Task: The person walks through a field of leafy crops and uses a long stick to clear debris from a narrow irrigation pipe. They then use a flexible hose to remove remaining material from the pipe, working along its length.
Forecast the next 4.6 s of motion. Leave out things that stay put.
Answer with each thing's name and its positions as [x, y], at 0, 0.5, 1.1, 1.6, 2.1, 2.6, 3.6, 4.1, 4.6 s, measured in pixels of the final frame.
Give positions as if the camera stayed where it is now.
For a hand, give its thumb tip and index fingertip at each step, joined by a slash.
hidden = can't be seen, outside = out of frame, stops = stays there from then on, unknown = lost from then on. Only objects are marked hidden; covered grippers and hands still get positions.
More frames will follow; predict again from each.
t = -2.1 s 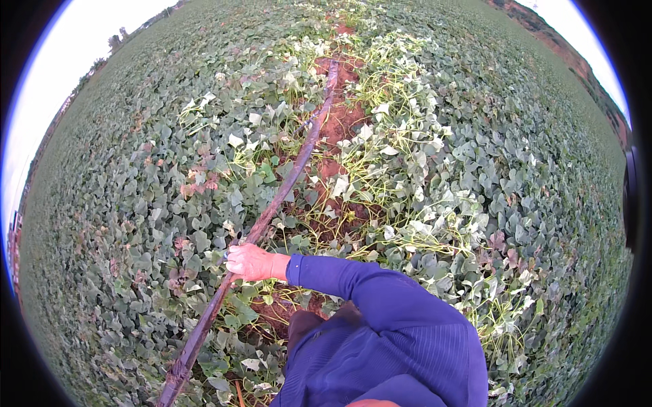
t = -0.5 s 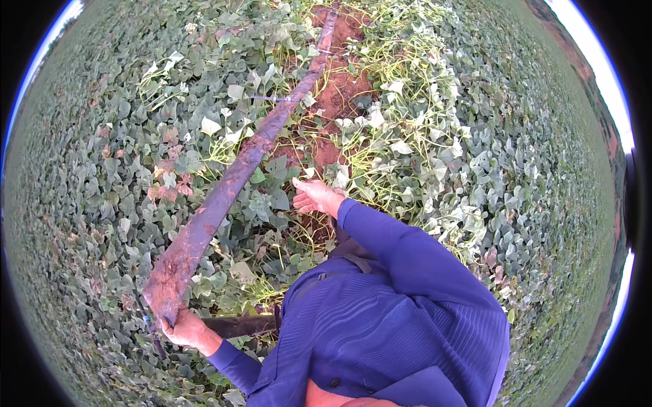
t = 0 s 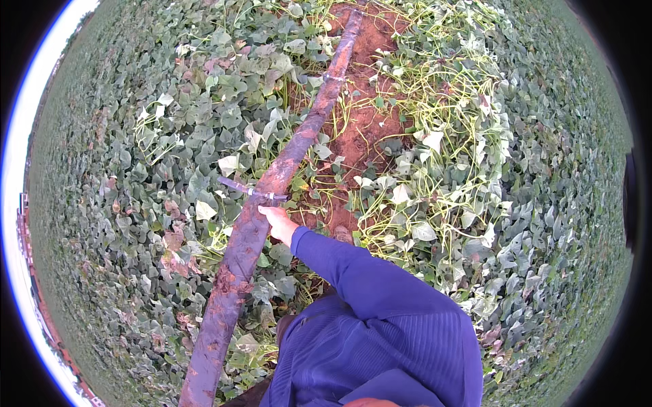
muddy black flat irrigation hose: [255, 219] [262, 111] [290, 79] [321, 26] outside outside outside outside outside
left hand: [186, 391]/[188, 390] [230, 141]/[212, 121] [261, 119]/[242, 123] [223, 130]/[210, 137] outside outside outside outside outside
right hand: [259, 205]/[257, 206] [207, 179]/[211, 188] [302, 138]/[306, 148] [317, 28]/[313, 35] outside outside [422, 20]/[424, 25] [421, 18]/[422, 26] outside

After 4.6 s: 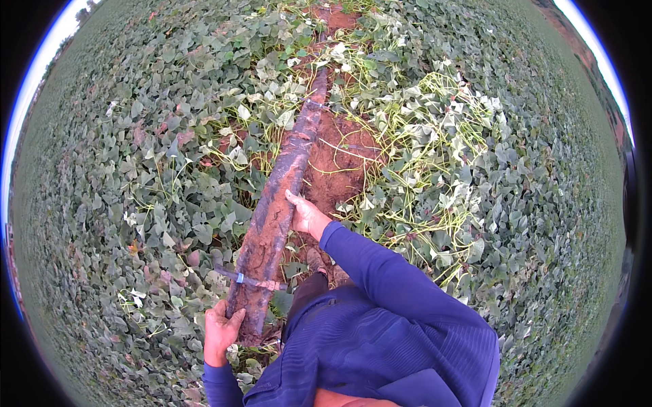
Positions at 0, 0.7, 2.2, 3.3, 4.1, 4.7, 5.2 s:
muddy black flat irrigation hose: [272, 216] [246, 192] [246, 112] [286, 61] [271, 30] [283, 41] [287, 40]
left hand: [242, 311]/[239, 306] [214, 293]/[211, 286] [206, 143]/[201, 147] [230, 105]/[222, 108] [165, 161]/[150, 153] [176, 154]/[162, 144] [180, 151]/[159, 156]
right hand: [288, 190]/[280, 200] [259, 166]/[254, 170] [239, 118]/[209, 133] [310, 46]/[293, 51] [295, 8]/[283, 12] [301, 30]/[291, 33] [306, 25]/[295, 31]

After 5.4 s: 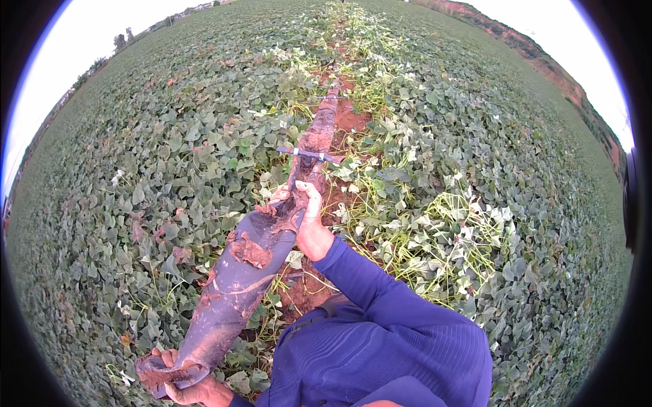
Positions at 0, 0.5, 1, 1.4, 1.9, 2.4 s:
muddy black flat irrigation hose: [273, 224] [276, 223] [252, 136] [252, 137] [250, 119] [251, 118]
left hand: [164, 382]/[146, 357] [165, 365]/[146, 341] [233, 268]/[210, 255] [263, 171]/[238, 173] [229, 135]/[211, 135] [209, 124]/[206, 123]
right hand: [299, 184]/[288, 191] [300, 192]/[292, 197] [218, 163]/[210, 163] [204, 172]/[199, 185] [208, 163]/[207, 170] [357, 126]/[351, 140]

